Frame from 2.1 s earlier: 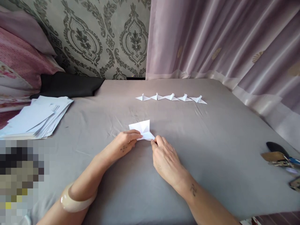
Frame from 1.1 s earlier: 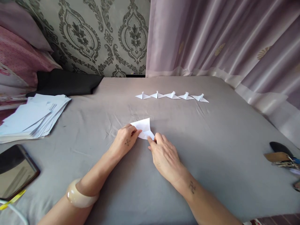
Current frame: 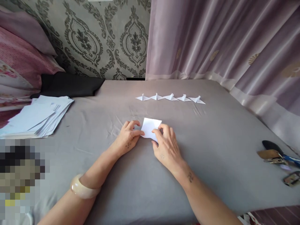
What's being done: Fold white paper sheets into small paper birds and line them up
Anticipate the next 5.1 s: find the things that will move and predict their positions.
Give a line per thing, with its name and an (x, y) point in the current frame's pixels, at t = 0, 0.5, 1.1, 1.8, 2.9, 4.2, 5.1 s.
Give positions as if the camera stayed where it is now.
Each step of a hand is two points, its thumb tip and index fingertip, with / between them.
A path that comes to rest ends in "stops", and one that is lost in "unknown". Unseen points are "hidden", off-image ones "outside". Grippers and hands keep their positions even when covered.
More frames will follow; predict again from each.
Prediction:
partly folded white paper: (150, 128) (146, 127) (146, 127) (146, 126) (143, 126) (148, 126) (146, 128)
left hand: (139, 133)/(144, 135) (131, 148)/(139, 141) (136, 143)/(138, 146) (136, 137)/(139, 139) (136, 137)/(142, 139) (138, 144)/(147, 135) (132, 154)/(146, 146)
right hand: (156, 140)/(153, 134) (153, 140)/(148, 139) (150, 141)/(147, 140) (148, 132)/(149, 138) (150, 133)/(147, 133) (156, 135)/(151, 133) (149, 143)/(148, 135)

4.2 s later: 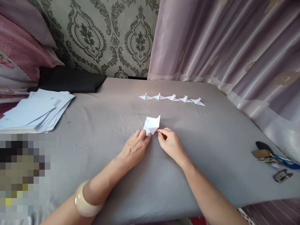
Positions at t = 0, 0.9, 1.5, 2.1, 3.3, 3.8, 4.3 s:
left hand: (142, 142)/(151, 134) (137, 151)/(150, 144) (138, 148)/(148, 146) (143, 134)/(142, 138) (142, 135)/(141, 139) (136, 127)/(133, 132) (135, 126)/(132, 131)
right hand: (160, 133)/(155, 131) (154, 141)/(152, 134) (152, 143)/(149, 139) (152, 143)/(149, 139) (150, 146)/(146, 135) (147, 146)/(144, 135) (145, 146)/(142, 136)

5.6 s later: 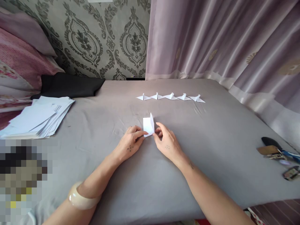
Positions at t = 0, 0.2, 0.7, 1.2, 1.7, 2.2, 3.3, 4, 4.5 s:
left hand: (143, 137)/(148, 134) (141, 138)/(148, 129) (145, 138)/(150, 137) (150, 138)/(154, 133) (152, 138)/(150, 139) (151, 134)/(150, 137) (153, 132)/(147, 138) (148, 132)/(145, 133) (146, 132)/(145, 130)
right hand: (156, 135)/(155, 125) (159, 131)/(156, 129) (157, 130)/(153, 129) (160, 138)/(153, 136) (160, 139)/(158, 141) (160, 137)/(158, 140) (166, 134)/(163, 134) (159, 143)/(153, 146) (157, 141)/(150, 137)

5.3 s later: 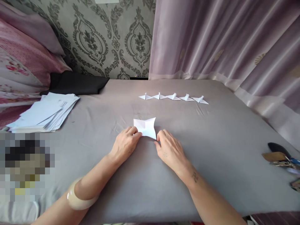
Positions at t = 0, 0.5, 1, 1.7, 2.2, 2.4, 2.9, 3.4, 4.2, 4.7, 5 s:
left hand: (138, 135)/(140, 137) (139, 133)/(143, 134) (134, 135)/(138, 135) (135, 130)/(137, 133) (135, 130)/(135, 132) (135, 130)/(135, 132) (133, 129)/(139, 131) (136, 137)/(143, 135) (135, 137)/(145, 132) (132, 140)/(145, 134) (132, 139)/(142, 138)
right hand: (159, 142)/(159, 143) (155, 136)/(151, 134) (153, 136)/(146, 133) (145, 131)/(146, 136) (146, 129)/(147, 133) (146, 128)/(147, 132) (147, 129)/(147, 132) (149, 123)/(150, 123) (151, 136)/(148, 130) (149, 139)/(146, 131) (143, 142)/(145, 131)

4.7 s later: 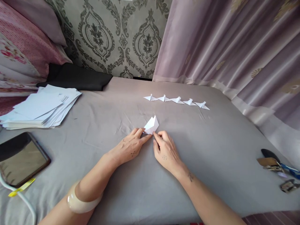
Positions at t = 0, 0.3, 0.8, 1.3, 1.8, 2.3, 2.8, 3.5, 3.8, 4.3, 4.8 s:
partly folded white paper: (152, 126) (151, 126) (150, 126) (149, 126) (148, 125) (148, 126) (148, 126) (157, 127) (159, 126) (159, 124) (158, 122)
left hand: (140, 141)/(152, 135) (139, 140)/(150, 139) (137, 132)/(142, 131) (137, 132)/(141, 133) (135, 129)/(140, 130) (133, 127)/(139, 126) (136, 128)/(142, 128) (158, 141)/(164, 140) (151, 138)/(159, 134) (155, 135)/(159, 133) (161, 134)/(160, 136)
right hand: (156, 141)/(152, 132) (151, 144)/(152, 133) (150, 142)/(150, 133) (150, 142)/(147, 135) (142, 142)/(144, 133) (138, 143)/(140, 131) (149, 143)/(149, 134) (169, 132)/(169, 124) (169, 139)/(162, 135) (167, 141)/(162, 134) (167, 136)/(164, 136)

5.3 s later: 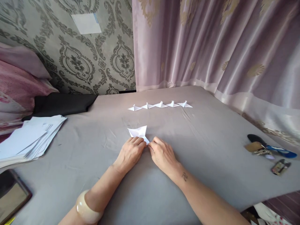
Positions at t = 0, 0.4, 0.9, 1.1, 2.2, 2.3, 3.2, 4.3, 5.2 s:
left hand: (145, 145)/(144, 149) (145, 146)/(146, 149) (146, 143)/(145, 146) (145, 143)/(145, 146) (146, 139)/(144, 143) (146, 139)/(144, 143) (146, 139)/(144, 144) (139, 138)/(138, 140) (140, 136)/(142, 138)
right hand: (152, 145)/(150, 150) (156, 147)/(153, 151) (151, 146)/(151, 148) (152, 145)/(151, 148) (156, 144)/(153, 145) (156, 145)/(151, 144) (157, 149)/(150, 149) (152, 151)/(145, 147) (146, 149)/(143, 143)

